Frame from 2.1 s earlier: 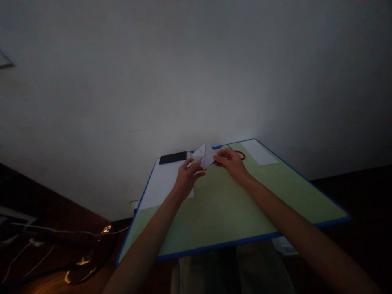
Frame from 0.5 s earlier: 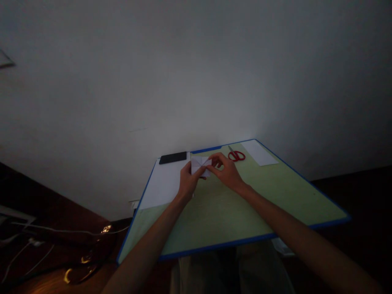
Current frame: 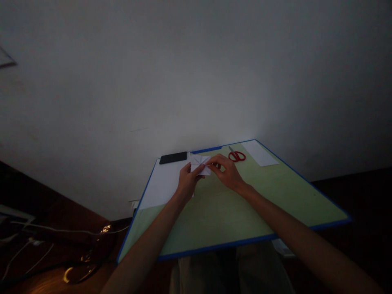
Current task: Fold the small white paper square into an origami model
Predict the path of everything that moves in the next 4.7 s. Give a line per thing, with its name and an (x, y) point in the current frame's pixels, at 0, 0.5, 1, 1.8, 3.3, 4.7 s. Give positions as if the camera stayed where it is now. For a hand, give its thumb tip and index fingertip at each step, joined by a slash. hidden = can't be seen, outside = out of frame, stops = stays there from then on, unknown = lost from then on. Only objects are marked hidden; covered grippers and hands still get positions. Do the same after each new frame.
small folded white origami paper: (200, 165) (199, 164) (197, 164) (202, 168) (206, 171) (209, 173)

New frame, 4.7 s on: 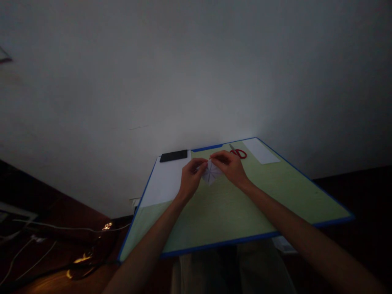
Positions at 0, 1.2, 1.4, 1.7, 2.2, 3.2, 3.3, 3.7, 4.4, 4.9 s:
small folded white origami paper: (210, 171) (211, 173) (213, 173) (213, 172) (215, 174) stops
left hand: (208, 164)/(207, 162) (207, 164)/(206, 163) (209, 165)/(207, 163) (210, 166)/(208, 163) (212, 168)/(209, 164) (215, 172)/(210, 164) (216, 172)/(210, 164) (216, 172)/(208, 164) (217, 174)/(207, 166) (211, 165)/(213, 169)

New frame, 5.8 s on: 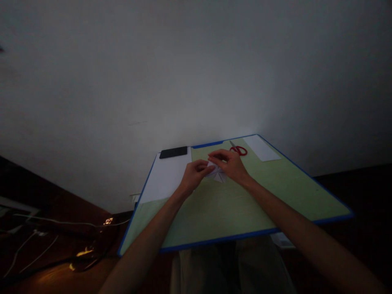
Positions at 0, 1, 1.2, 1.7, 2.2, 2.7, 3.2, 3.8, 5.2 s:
small folded white origami paper: (216, 171) (213, 170) (214, 171) (213, 169) (212, 168) (211, 167) (211, 168) (212, 169) (207, 162)
left hand: (216, 167)/(212, 167) (209, 163)/(208, 163) (210, 164)/(207, 164) (209, 163)/(206, 165) (207, 161)/(205, 163) (206, 160)/(203, 162) (206, 160)/(202, 163) (205, 161)/(203, 163) (202, 157)/(198, 157)
right hand: (210, 159)/(208, 157) (211, 161)/(209, 159) (211, 161)/(209, 160) (208, 163)/(206, 160) (208, 166)/(204, 158) (207, 168)/(202, 157) (207, 163)/(206, 159) (208, 169)/(209, 166) (208, 166)/(208, 154)

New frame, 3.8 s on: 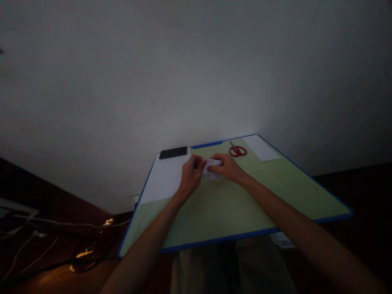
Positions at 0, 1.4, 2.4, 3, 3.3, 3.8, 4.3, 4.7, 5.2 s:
small folded white origami paper: (211, 169) (207, 162) (207, 159) (205, 158) (204, 156) (205, 154) (206, 158) stops
left hand: (205, 161)/(203, 163) (202, 157)/(198, 158) (207, 161)/(205, 160) (204, 158)/(203, 159) (203, 157)/(201, 159) (208, 160)/(205, 161) (207, 163)/(206, 166) (210, 166)/(206, 171) (209, 163)/(206, 166)
right hand: (208, 169)/(209, 166) (208, 166)/(208, 154) (208, 162)/(210, 157) (206, 168)/(205, 162) (206, 162)/(206, 159) (210, 157)/(210, 155) (207, 162)/(209, 162) (206, 164)/(209, 166) (209, 157)/(210, 159)

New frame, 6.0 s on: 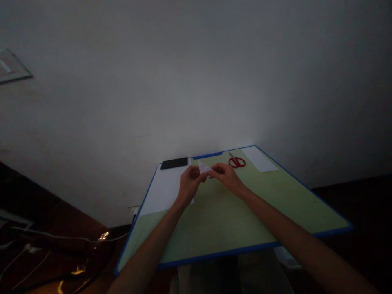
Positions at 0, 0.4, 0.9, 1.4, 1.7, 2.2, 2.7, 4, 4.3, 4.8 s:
left hand: (209, 174)/(202, 171) (209, 173)/(205, 173) (205, 170)/(204, 174) (210, 173)/(205, 174) (208, 173)/(203, 175) (207, 173)/(203, 174) (203, 170)/(202, 171) (201, 167)/(201, 168) (201, 168)/(201, 172) (207, 172)/(202, 171)
right hand: (207, 172)/(210, 173) (208, 171)/(210, 172) (206, 171)/(209, 174) (209, 167)/(211, 170) (208, 169)/(210, 171) (208, 171)/(209, 174) (205, 174)/(208, 176) (209, 168)/(210, 168) (209, 168)/(210, 165) (209, 171)/(209, 162)

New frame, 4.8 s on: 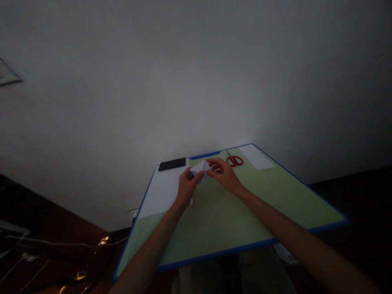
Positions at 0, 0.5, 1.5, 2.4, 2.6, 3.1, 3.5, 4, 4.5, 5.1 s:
small folded white origami paper: (201, 170) (202, 173) (202, 174) (205, 179) (204, 179) (203, 176) (205, 180) (206, 181) stops
left hand: (205, 172)/(201, 172) (206, 173)/(201, 173) (205, 174)/(197, 169) (208, 177)/(201, 169) (207, 176)/(200, 169) (207, 174)/(201, 168) (206, 174)/(204, 170) (208, 174)/(206, 172) (208, 175)/(209, 174) (210, 176)/(210, 173)
right hand: (208, 171)/(207, 162) (208, 168)/(208, 164) (208, 170)/(207, 168) (209, 170)/(208, 169) (208, 171)/(208, 170) (210, 172)/(206, 171) stops

